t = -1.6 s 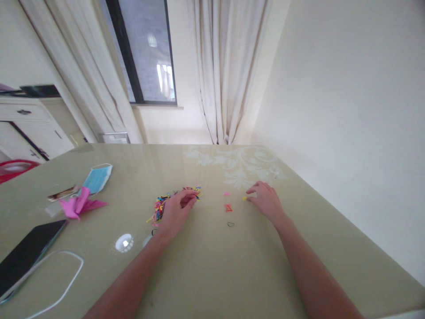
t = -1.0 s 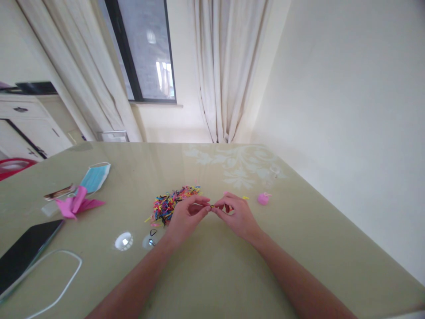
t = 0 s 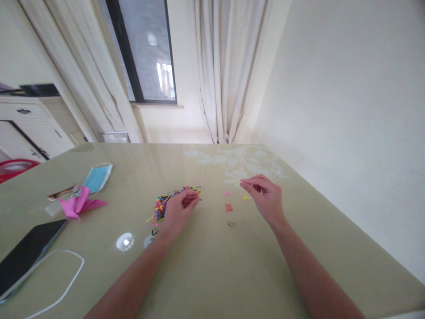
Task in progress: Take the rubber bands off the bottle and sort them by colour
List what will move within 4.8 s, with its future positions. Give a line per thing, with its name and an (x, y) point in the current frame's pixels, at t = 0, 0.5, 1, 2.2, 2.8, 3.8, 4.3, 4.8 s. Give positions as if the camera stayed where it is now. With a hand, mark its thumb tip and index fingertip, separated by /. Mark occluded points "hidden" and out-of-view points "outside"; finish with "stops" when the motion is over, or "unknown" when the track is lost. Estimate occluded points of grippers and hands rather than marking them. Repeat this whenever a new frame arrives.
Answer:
yellow rubber band: (239, 184) (246, 196) hidden hidden hidden hidden hidden hidden
black rubber band: (200, 199) (200, 198) (211, 205) (230, 216) (230, 226) stops
yellow rubber band: hidden hidden hidden hidden (203, 197) (232, 190) (247, 193) (246, 197)
left hand: (199, 199)/(199, 197) (199, 200)/(199, 197) (209, 205)/(208, 202) (192, 200)/(193, 202) (202, 196)/(201, 195) (195, 205)/(199, 204) (195, 205)/(199, 205) (195, 194)/(197, 197)
right hand: (242, 183)/(241, 183) (249, 194)/(249, 196) (219, 205)/(218, 199) (232, 210)/(234, 212) (228, 216)/(228, 213) (238, 188)/(235, 190) (249, 189)/(247, 192) (243, 189)/(243, 190)

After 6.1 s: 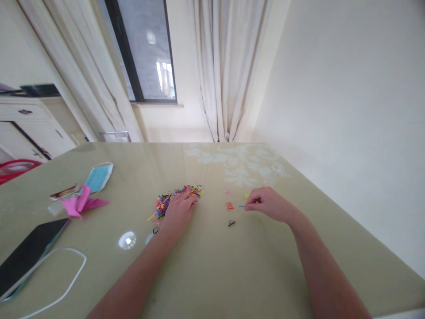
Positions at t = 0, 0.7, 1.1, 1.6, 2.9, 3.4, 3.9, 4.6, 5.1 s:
blue rubber band: (242, 206) (253, 210) (253, 210) (253, 210) (253, 210) hidden hidden hidden hidden
blue rubber band: hidden hidden (212, 206) (216, 201) (254, 209) hidden hidden hidden hidden
orange rubber band: hidden hidden hidden hidden hidden (212, 202) (220, 198) (228, 193) (229, 192)
left hand: (194, 203)/(199, 203) (195, 190)/(196, 188) (212, 203)/(212, 202) (206, 197)/(208, 198) (193, 193)/(195, 193) (210, 202)/(211, 200) (204, 202)/(205, 200) (193, 201)/(195, 201) (190, 194)/(194, 196)
right hand: (243, 205)/(247, 210) (244, 197)/(245, 204) (215, 205)/(214, 209) (220, 203)/(218, 202) (256, 212)/(260, 213) (217, 205)/(218, 201) (223, 199)/(222, 199) (231, 193)/(231, 193) (233, 191)/(232, 192)

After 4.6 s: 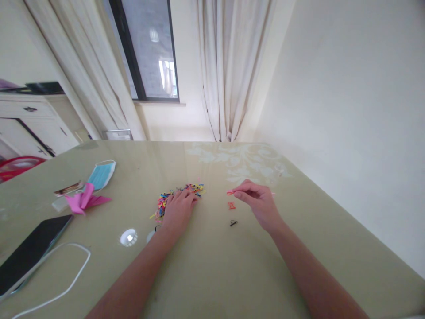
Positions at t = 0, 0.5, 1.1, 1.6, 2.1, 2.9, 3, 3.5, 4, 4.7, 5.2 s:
orange rubber band: (230, 193) (231, 192) (231, 204) hidden hidden hidden hidden hidden hidden hidden hidden
orange rubber band: hidden hidden hidden (214, 204) (220, 200) (231, 193) (231, 193) (231, 191) (233, 192) (231, 205) hidden
black rubber band: hidden hidden hidden hidden hidden hidden hidden hidden hidden (205, 197) (217, 206)
left hand: (195, 200)/(196, 200) (192, 193)/(196, 195) (200, 191)/(201, 192) (214, 199)/(212, 201) (212, 201)/(213, 200) (196, 200)/(197, 201) (195, 199)/(197, 200) (198, 201)/(199, 203) (194, 195)/(197, 196) (203, 199)/(205, 196) (214, 207)/(215, 202)
right hand: (234, 193)/(233, 192) (235, 191)/(234, 192) (236, 204)/(233, 206) (217, 207)/(218, 202) (222, 200)/(222, 202) (234, 194)/(233, 192) (234, 194)/(233, 192) (234, 193)/(235, 191) (237, 192)/(238, 190) (234, 201)/(232, 203) (219, 204)/(217, 203)

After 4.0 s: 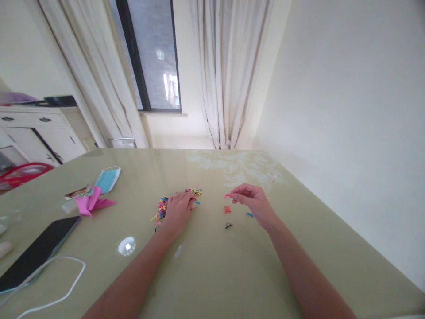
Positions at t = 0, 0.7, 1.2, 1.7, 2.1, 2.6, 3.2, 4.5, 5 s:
orange rubber band: (228, 196) (227, 209) hidden hidden hidden hidden hidden hidden hidden
black rubber band: hidden (202, 202) (213, 209) (214, 218) (212, 215) (215, 212) (223, 200) (228, 226) (228, 226)
yellow rubber band: hidden hidden hidden hidden hidden hidden hidden (211, 206) (221, 197)
left hand: (192, 199)/(195, 201) (200, 203)/(202, 200) (211, 211)/(212, 206) (207, 212)/(209, 209) (209, 213)/(211, 217) (211, 209)/(213, 212) (195, 208)/(197, 208) (211, 206)/(208, 205) (201, 205)/(204, 202)
right hand: (231, 195)/(232, 194) (230, 206)/(228, 208) (215, 207)/(214, 207) (221, 207)/(220, 209) (216, 211)/(216, 214) (217, 212)/(218, 215) (227, 200)/(227, 202) (219, 215)/(220, 212) (223, 200)/(226, 203)

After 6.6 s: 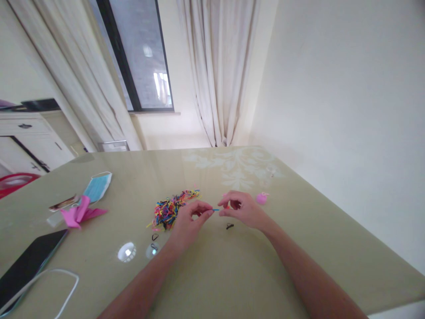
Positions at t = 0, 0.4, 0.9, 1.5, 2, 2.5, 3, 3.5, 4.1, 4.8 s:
blue rubber band: (216, 209) (225, 197) (246, 203) (251, 212) hidden hidden hidden hidden hidden hidden
yellow rubber band: hidden hidden hidden (205, 202) (217, 202) (247, 189) (245, 197) hidden hidden hidden
black rubber band: hidden hidden hidden hidden hidden hidden hidden (212, 209) (228, 193) (231, 223)
left hand: (212, 210)/(212, 211) (198, 207)/(200, 206) (191, 202)/(193, 204) (204, 201)/(204, 201) (205, 205)/(207, 205) (190, 207)/(193, 206) (193, 197)/(195, 198) (212, 208)/(211, 207) (195, 209)/(198, 206) (190, 202)/(194, 201)
right hand: (218, 211)/(220, 207) (228, 198)/(228, 201) (248, 202)/(250, 205) (234, 198)/(234, 199) (221, 201)/(221, 204) (248, 186)/(248, 190) (241, 190)/(241, 195) (215, 209)/(213, 210) (229, 198)/(232, 204) (235, 220)/(234, 225)

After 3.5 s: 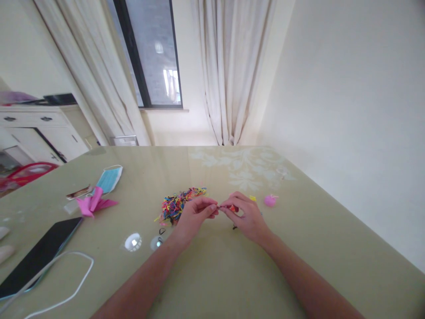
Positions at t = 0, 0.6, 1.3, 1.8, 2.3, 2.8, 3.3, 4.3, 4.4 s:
black rubber band: (218, 207) (236, 193) (237, 223) (236, 226) hidden hidden hidden hidden hidden
yellow rubber band: hidden hidden hidden hidden (214, 201) (219, 210) (221, 208) (254, 196) (254, 197)
left hand: (219, 206)/(217, 205) (200, 207)/(204, 204) (196, 199)/(200, 198) (203, 194)/(202, 191) (215, 203)/(214, 200) (218, 207)/(216, 203) (218, 207)/(216, 204) (194, 203)/(200, 204) (193, 203)/(200, 204)
right hand: (221, 207)/(219, 209) (237, 198)/(239, 204) (241, 220)/(239, 225) (225, 216)/(228, 218) (217, 215)/(219, 209) (218, 213)/(218, 212) (222, 206)/(222, 209) (257, 191)/(254, 194) (257, 192)/(254, 196)

